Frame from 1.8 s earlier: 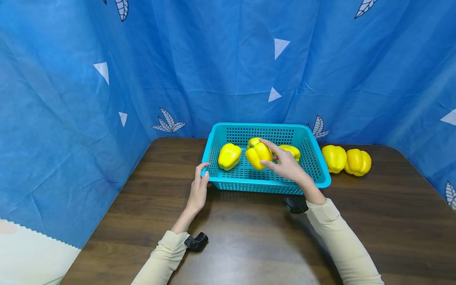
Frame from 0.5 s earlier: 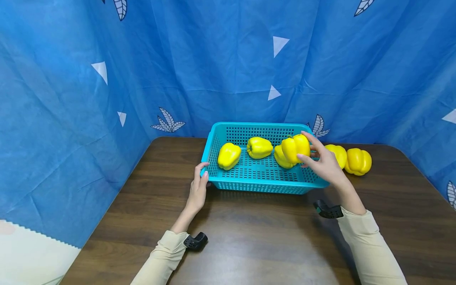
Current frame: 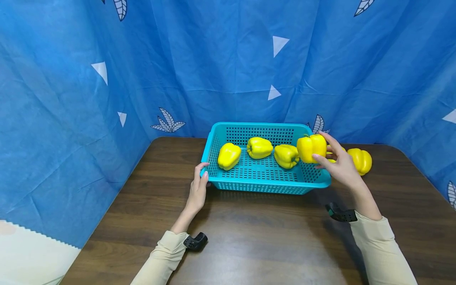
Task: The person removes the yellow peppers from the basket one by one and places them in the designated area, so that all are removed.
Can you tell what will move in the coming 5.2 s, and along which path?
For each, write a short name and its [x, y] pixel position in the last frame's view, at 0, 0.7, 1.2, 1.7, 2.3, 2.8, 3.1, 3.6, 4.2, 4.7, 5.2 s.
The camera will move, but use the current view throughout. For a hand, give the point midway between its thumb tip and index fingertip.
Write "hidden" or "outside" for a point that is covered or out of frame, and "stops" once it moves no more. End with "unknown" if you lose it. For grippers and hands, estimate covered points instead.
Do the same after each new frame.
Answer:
yellow bell pepper: [312, 148] [346, 146] [370, 149] [384, 154] [392, 162] [391, 166] [390, 167] [389, 167] [388, 168] stops
right hand: [319, 143] [356, 142] [380, 144] [396, 149] [405, 156] [406, 160] [405, 162] [406, 163] [407, 163] [403, 162] [404, 162]

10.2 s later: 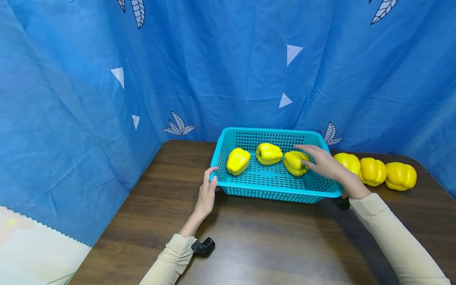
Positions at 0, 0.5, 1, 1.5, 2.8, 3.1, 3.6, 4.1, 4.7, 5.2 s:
yellow bell pepper: [297, 163] [296, 163] [299, 166] [298, 167] [297, 171] [297, 171] [296, 168] [299, 161] [306, 155] [318, 152]
right hand: [299, 154] [298, 159] [302, 166] [300, 167] [299, 171] [297, 172] [295, 169] [301, 160] [314, 152] [331, 149]

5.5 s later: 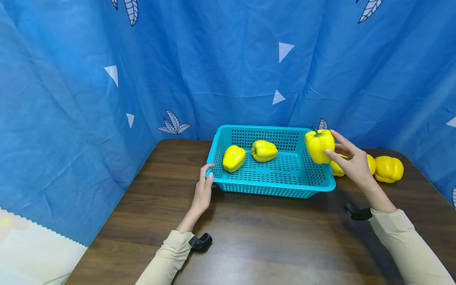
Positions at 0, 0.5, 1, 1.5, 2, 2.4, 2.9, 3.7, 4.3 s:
yellow bell pepper: [320, 146] [334, 150] [345, 161] [350, 171] [346, 182] [345, 187] stops
right hand: [334, 142] [348, 146] [360, 156] [362, 167] [359, 175] [354, 179] stops

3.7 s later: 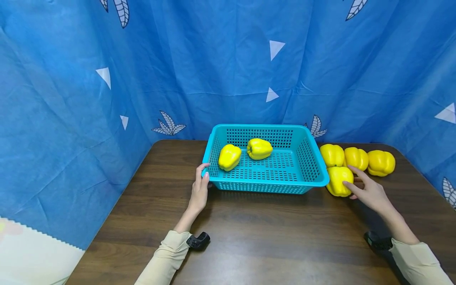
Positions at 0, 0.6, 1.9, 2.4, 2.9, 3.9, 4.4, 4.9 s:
right hand: [349, 175] [350, 175] [352, 174] [354, 168] [348, 160] [323, 132] [308, 126] [303, 122]

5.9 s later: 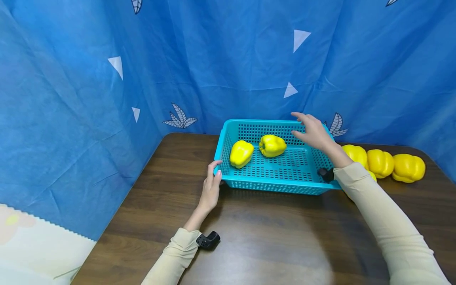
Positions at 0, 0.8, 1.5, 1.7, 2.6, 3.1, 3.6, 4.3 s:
yellow bell pepper: [273, 146] [273, 146] [271, 146] [271, 146] [272, 148] [274, 149] [280, 148] [289, 144]
right hand: [294, 123] [279, 135] [274, 143] [272, 144] [269, 145] [270, 147] [277, 145] [288, 139]

